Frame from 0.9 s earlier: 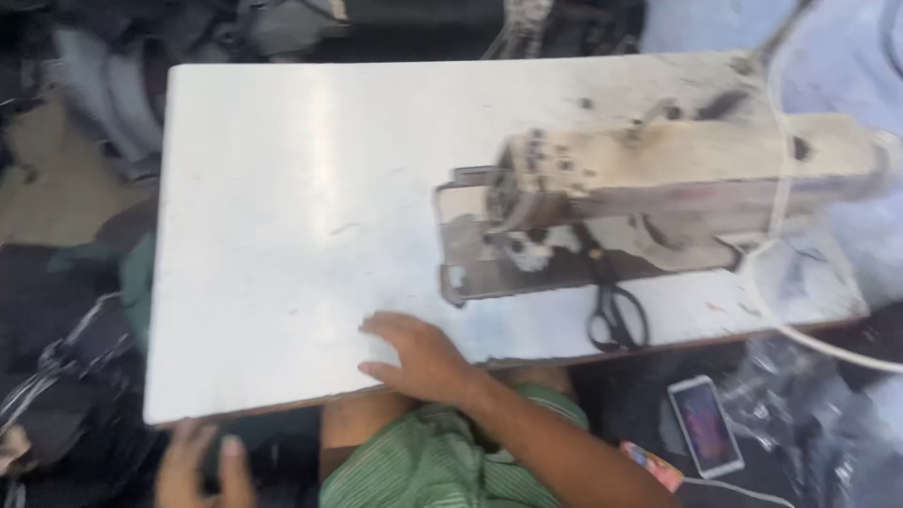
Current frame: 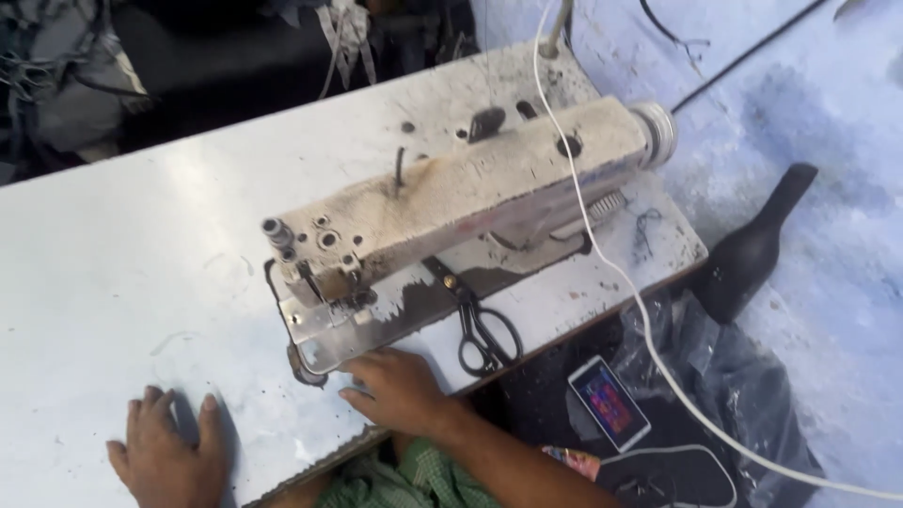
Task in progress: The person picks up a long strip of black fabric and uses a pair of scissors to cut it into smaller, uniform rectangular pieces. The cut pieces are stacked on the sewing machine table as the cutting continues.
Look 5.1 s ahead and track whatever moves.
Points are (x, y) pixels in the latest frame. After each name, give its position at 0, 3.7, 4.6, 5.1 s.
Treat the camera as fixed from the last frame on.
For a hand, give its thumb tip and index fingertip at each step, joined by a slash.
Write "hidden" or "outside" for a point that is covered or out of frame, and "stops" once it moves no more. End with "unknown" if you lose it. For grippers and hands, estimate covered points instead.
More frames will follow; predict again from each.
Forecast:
left hand: (212, 403)/(171, 400) (154, 296)/(155, 293) (276, 207)/(281, 212) (263, 243)/(283, 244)
right hand: (347, 396)/(348, 371) (344, 257)/(376, 183) (335, 226)/(384, 170) (333, 226)/(382, 169)

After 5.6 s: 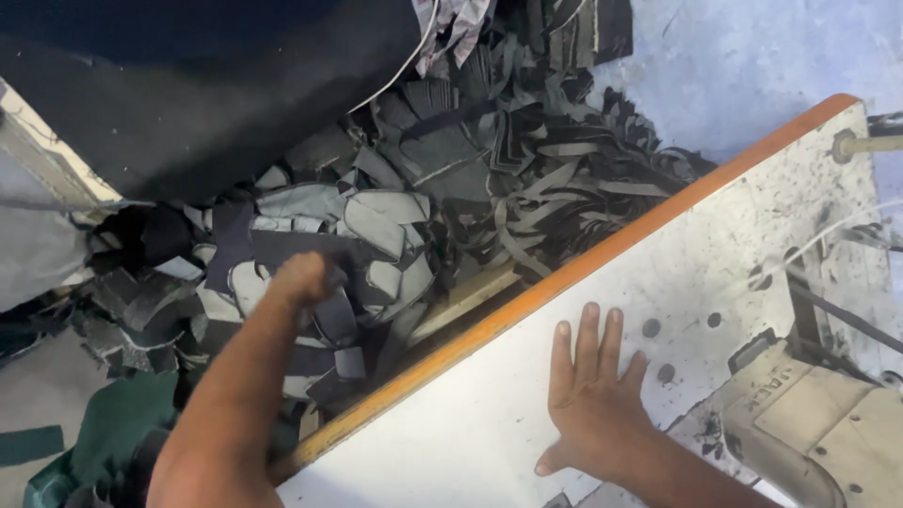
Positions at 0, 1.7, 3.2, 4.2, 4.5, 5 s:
long black fabric strip of linked pieces: (317, 282) hidden outside outside outside outside
right hand: (538, 473)/(572, 331) (533, 489)/(545, 340) unknown

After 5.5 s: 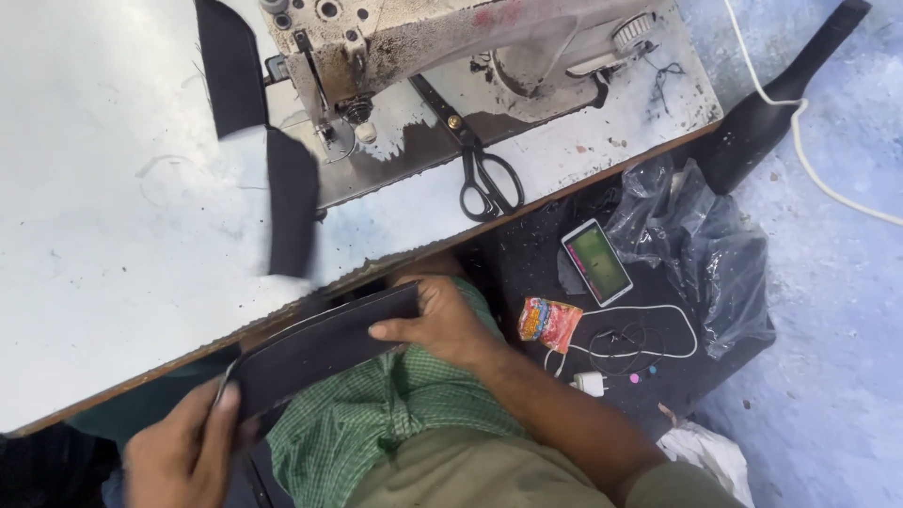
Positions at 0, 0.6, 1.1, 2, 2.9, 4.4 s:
long black fabric strip of linked pieces: (292, 226) (227, 220) (233, 219) (231, 217) (231, 219) (211, 219)
left hand: (225, 389)/(233, 375) (272, 303)/(275, 313) (267, 286)/(263, 309) (269, 281)/(262, 314) (273, 284)/(264, 315) (260, 285)/(252, 324)
right hand: (376, 330)/(378, 310) (400, 228)/(402, 211) (406, 236)/(406, 217) (407, 241)/(406, 224) (407, 241)/(406, 225) (400, 257)/(400, 240)

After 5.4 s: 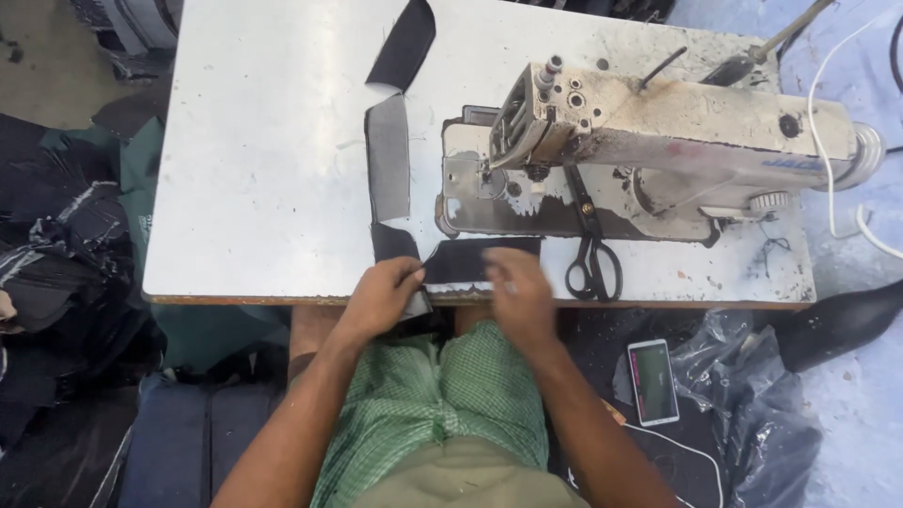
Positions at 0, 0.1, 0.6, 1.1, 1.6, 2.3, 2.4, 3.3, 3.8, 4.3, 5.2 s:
black tailor's scissors: (588, 233) (588, 233) (588, 233) (588, 233) (588, 233) (587, 272) (565, 307) (463, 339) (474, 330) (462, 299) (577, 239)
long black fabric strip of linked pieces: (389, 198) (388, 197) (401, 204) (402, 185) (374, 199) (369, 198) (372, 199) (369, 201) (370, 205) (419, 209) (390, 204)
left hand: (420, 274)/(419, 272) (424, 272)/(421, 274) (400, 270)/(387, 268) (417, 241)/(410, 246) (380, 268)/(369, 272) (378, 273)/(369, 279) (380, 275)/(371, 281) (377, 284)/(370, 284) (367, 350)/(385, 336) (363, 302)/(398, 275) (460, 252)/(449, 247)
right hand: (493, 270)/(493, 252) (458, 277)/(453, 254) (444, 286)/(460, 246) (446, 281)/(466, 238) (539, 271)/(557, 250) (577, 321)/(572, 300) (548, 373)/(547, 343) (469, 396)/(467, 378) (465, 392)/(479, 356) (439, 366)/(457, 325) (552, 286)/(594, 270)

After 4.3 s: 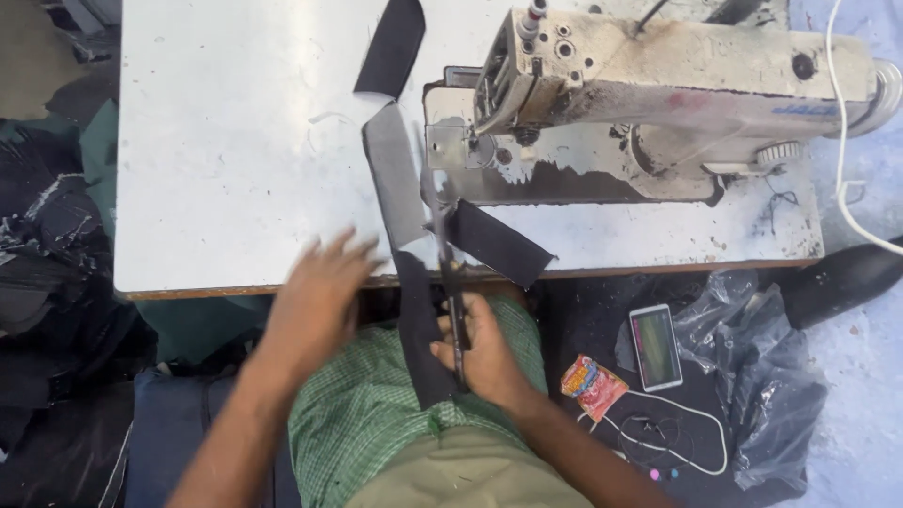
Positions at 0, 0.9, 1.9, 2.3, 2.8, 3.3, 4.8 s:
black tailor's scissors: (451, 279) (572, 209) (463, 211) (479, 212) (491, 324) (479, 313) (605, 229)
long black fabric strip of linked pieces: (398, 190) (367, 188) (362, 186) (361, 173) (370, 172) (372, 173) (416, 125)
left hand: (346, 292)/(379, 261) (444, 232)/(432, 228) (428, 233)/(414, 222) (397, 271)/(381, 267) (401, 266)/(398, 270) (399, 270)/(397, 275) (448, 221)/(436, 222)
right hand: (432, 350)/(447, 307) (541, 260)/(582, 240) (470, 259)/(503, 233) (492, 253)/(517, 225) (512, 406)/(506, 373) (492, 376)/(480, 352) (557, 263)/(602, 253)

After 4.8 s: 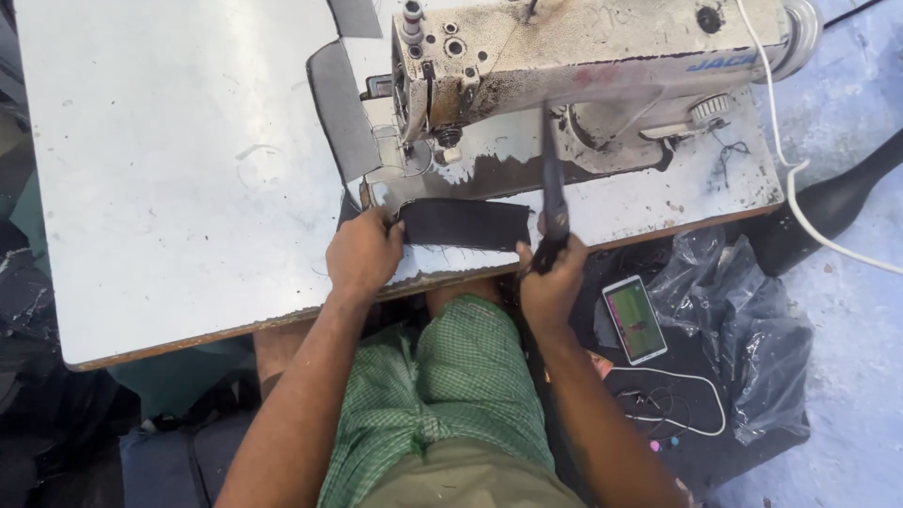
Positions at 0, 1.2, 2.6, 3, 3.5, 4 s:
black tailor's scissors: (555, 205) (473, 339) (412, 281) (578, 233) (531, 205) (446, 212)
long black fabric strip of linked pieces: (346, 134) (342, 148) (383, 183) (372, 194) (374, 143) (373, 158)
left hand: (399, 225)/(389, 227) (382, 260)/(372, 261) (361, 264)/(398, 243) (434, 282)/(424, 300) (438, 213)/(418, 229) (383, 274)/(383, 267)
right hand: (520, 246)/(562, 228) (498, 410)/(487, 380) (416, 352)/(424, 311) (550, 295)/(579, 261) (524, 235)/(558, 219) (466, 248)/(486, 223)

